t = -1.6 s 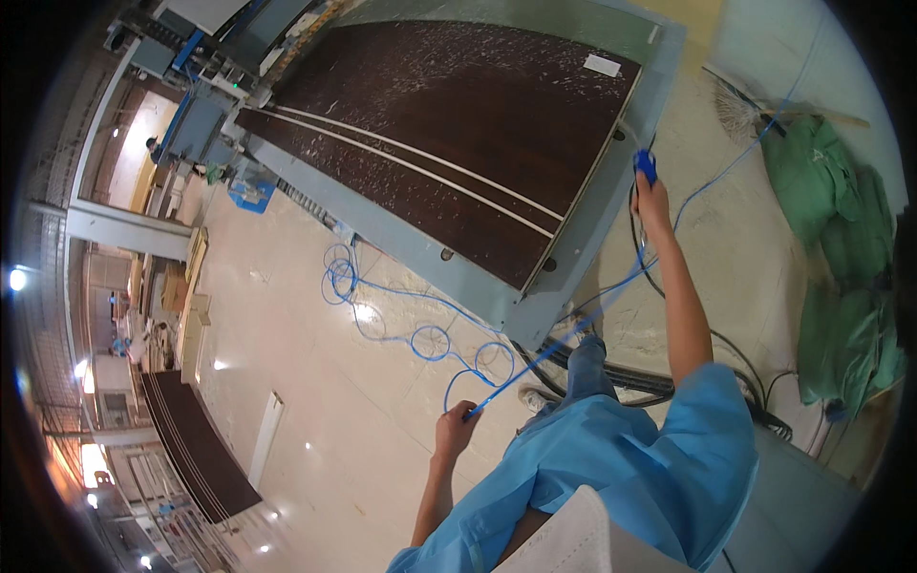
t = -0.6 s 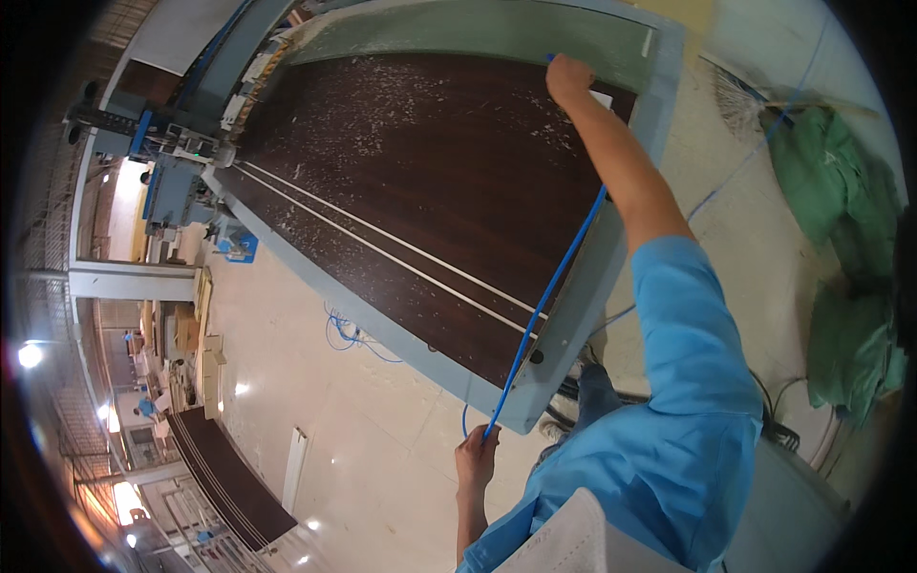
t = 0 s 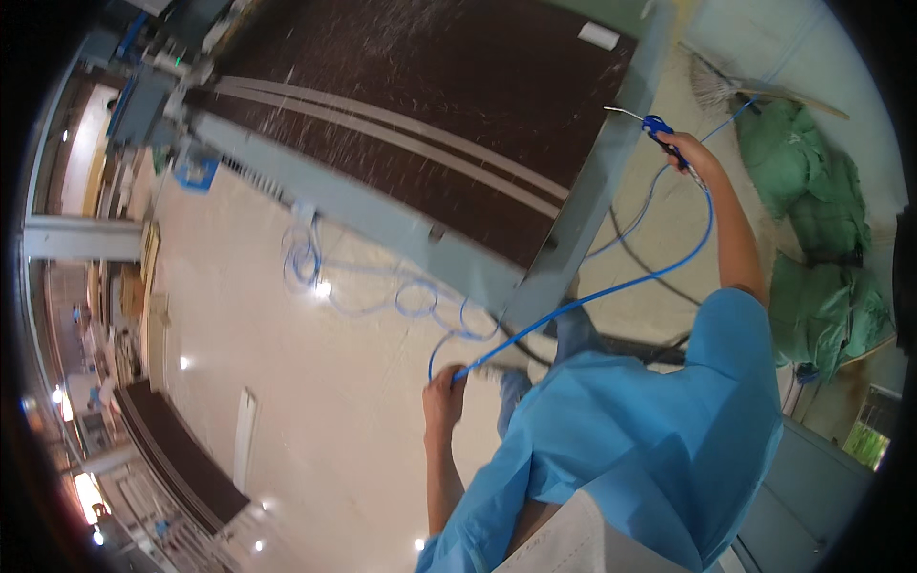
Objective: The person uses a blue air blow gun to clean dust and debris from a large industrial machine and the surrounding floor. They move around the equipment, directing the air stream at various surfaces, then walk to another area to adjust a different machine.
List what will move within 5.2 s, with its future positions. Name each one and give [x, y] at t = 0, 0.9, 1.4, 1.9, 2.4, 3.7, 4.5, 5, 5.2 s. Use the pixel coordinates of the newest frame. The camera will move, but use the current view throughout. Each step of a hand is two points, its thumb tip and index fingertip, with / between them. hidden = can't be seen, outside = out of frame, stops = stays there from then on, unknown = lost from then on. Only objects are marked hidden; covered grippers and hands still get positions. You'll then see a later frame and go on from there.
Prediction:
blue air blow gun: [659, 132] [429, 147] [370, 82] [306, 90] [352, 71] outside outside outside outside
long blue air hose: [580, 302] [372, 343] [304, 264] [231, 208] [230, 154] hidden [290, 141] [296, 145] [306, 148]
left hand: [464, 375]/[462, 371] [299, 409]/[305, 410] [237, 369]/[235, 367] [193, 310]/[196, 309] [182, 247]/[183, 234] unknown
right hand: [662, 129]/[671, 149] [426, 152]/[435, 165] [366, 79]/[369, 88] [303, 89]/[305, 97] [348, 67]/[345, 75] outside outside/[343, 2] outside outside

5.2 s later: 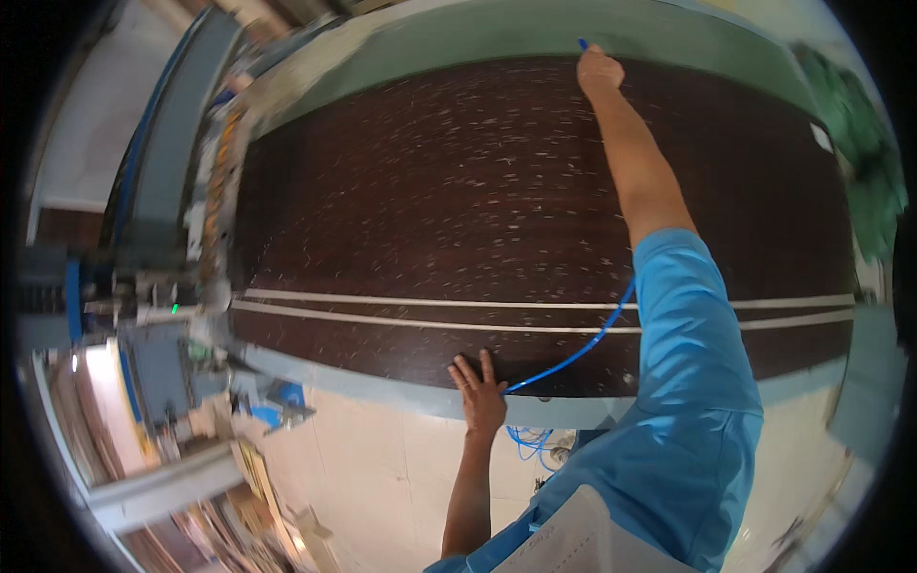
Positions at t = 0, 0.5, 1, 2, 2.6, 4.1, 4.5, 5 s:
blue air blow gun: [583, 46] [806, 167] [847, 292] [631, 410] [524, 294] [652, 490] [664, 417] [637, 502]
long blue air hose: [573, 358] [633, 303] [677, 373] [575, 526] [478, 424] [475, 563] [471, 569] outside
left hand: [504, 381]/[484, 352] [501, 376]/[485, 345] [534, 411]/[544, 390] [470, 497]/[467, 487] [466, 504]/[463, 494] outside outside outside
right hand: [589, 58]/[597, 55] [803, 177]/[807, 181] [838, 292]/[841, 300] [634, 420]/[638, 423] [519, 297]/[527, 309] [640, 489]/[638, 495] [645, 426]/[656, 422] [630, 502]/[632, 499]

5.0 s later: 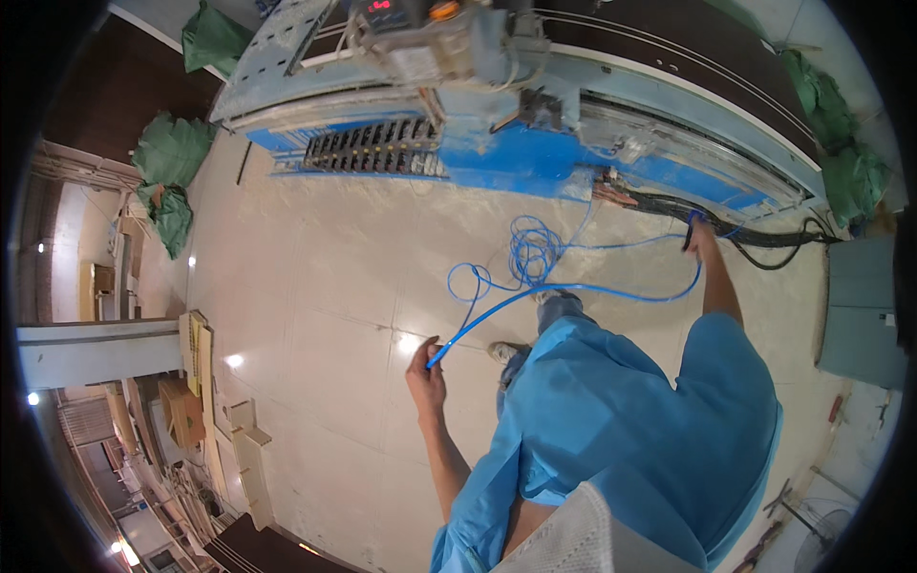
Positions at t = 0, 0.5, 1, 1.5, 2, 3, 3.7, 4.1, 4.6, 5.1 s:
blue air blow gun: [695, 221] [603, 297] [583, 193] [669, 85] [681, 83] [706, 78] [461, 73] [351, 90] [285, 100] [292, 96]
long blue air hose: [552, 286] [519, 333] [521, 340] [575, 221] [616, 175] [610, 150] [400, 200] [291, 212] [232, 204] [198, 196]
left hand: [433, 346]/[437, 341] [409, 325]/[419, 320] [422, 255]/[434, 259] [492, 161]/[496, 170] [518, 159]/[521, 162] [524, 177]/[524, 172] [296, 209]/[308, 215] [217, 222]/[231, 226] [194, 193]/[207, 195] [197, 153]/[206, 154]
right hand: [691, 212]/[688, 230] [604, 300]/[605, 312] [581, 199]/[588, 209] [665, 85]/[668, 98] [678, 86]/[687, 101] [703, 76]/[711, 90] [457, 73]/[466, 84] [347, 94]/[357, 100] [286, 94]/[289, 108] [290, 95]/[285, 110]

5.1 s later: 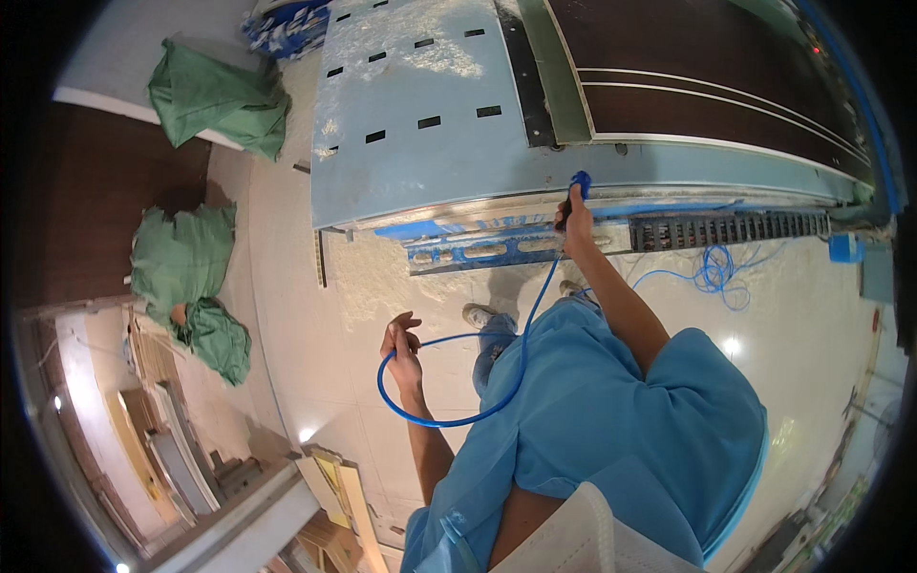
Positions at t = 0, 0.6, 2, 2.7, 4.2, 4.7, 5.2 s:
blue air blow gun: [579, 186] [491, 136] outside [691, 50] [514, 201] [553, 223] [803, 406]
long blue air hose: [487, 414] [410, 383] [446, 84] [534, 109] [451, 383] [427, 380] [665, 368]
left hand: [395, 324]/[410, 316] [343, 265]/[361, 265] [425, 142]/[413, 141] [421, 139]/[409, 140] [459, 297]/[465, 305] [428, 334]/[436, 334] [613, 318]/[613, 322]
right hand: [575, 184]/[561, 208] [496, 131]/[486, 157] outside [682, 41]/[680, 66] [522, 202]/[526, 237] [545, 227]/[536, 255] [804, 402]/[787, 399]

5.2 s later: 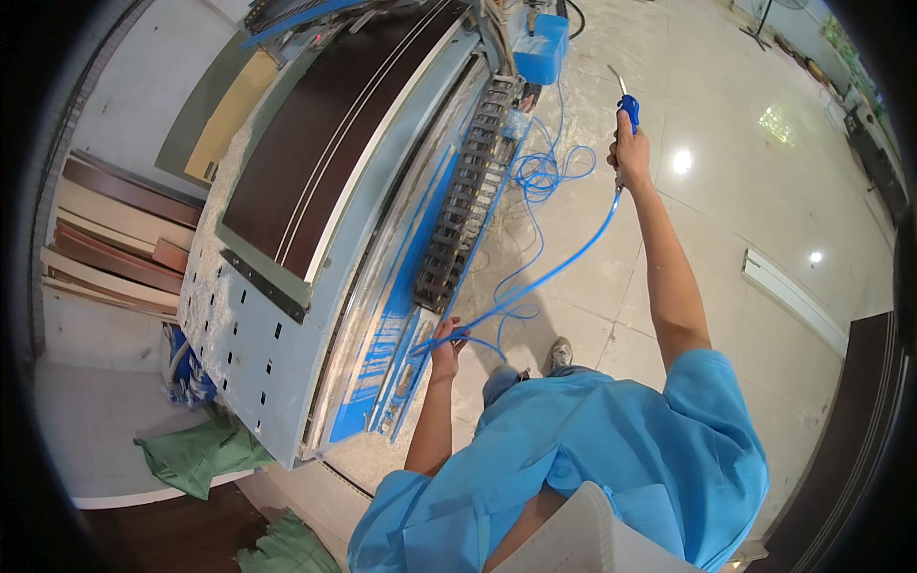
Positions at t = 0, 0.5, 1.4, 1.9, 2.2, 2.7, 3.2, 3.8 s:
blue air blow gun: [628, 113] [631, 230] [749, 248] [748, 158] [763, 136] [759, 104] [750, 72] [761, 59]
long blue air hose: [537, 284] [586, 321] [675, 217] [706, 149] [723, 128] [724, 84] [730, 80] [732, 29]
left hand: [448, 322]/[457, 321] [503, 277]/[508, 285] [616, 138]/[610, 145] [666, 88]/[662, 99] [676, 77]/[674, 87] [692, 45]/[689, 52] [688, 44]/[690, 51] [704, 1]/[704, 10]
right hand: [620, 112]/[616, 137] [624, 230]/[640, 247] [745, 242]/[743, 252] [745, 154]/[747, 165] [762, 133]/[760, 140] [756, 102]/[759, 108] [748, 69]/[751, 76] [763, 57]/[758, 61]

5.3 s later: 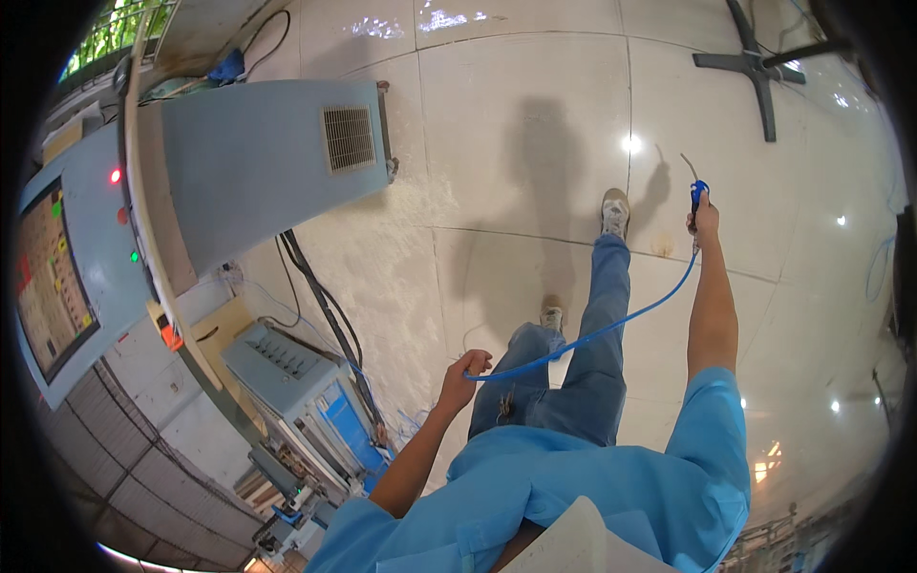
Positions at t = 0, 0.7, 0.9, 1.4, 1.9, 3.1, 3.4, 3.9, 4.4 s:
blue air blow gun: [698, 196] [654, 113] [626, 111] [636, 74] [605, 71] [569, 24] [554, 40] outside outside
long blue air hose: [595, 335] [613, 289] [613, 293] [639, 240] [685, 199] [619, 177] [609, 149] [585, 45] outside
left hand: [480, 352]/[488, 358] [488, 290]/[499, 300] [470, 260]/[480, 269] [527, 193]/[532, 206] [538, 150]/[541, 166] [555, 162]/[553, 163] [552, 151]/[549, 151] [515, 80]/[517, 87] [489, 6]/[488, 9]
right hand: [703, 190]/[691, 209] [652, 101]/[657, 123] [625, 101]/[634, 125] [641, 65]/[633, 81] [603, 61]/[613, 80] [574, 18]/[573, 33] [549, 33]/[571, 43] outside outside

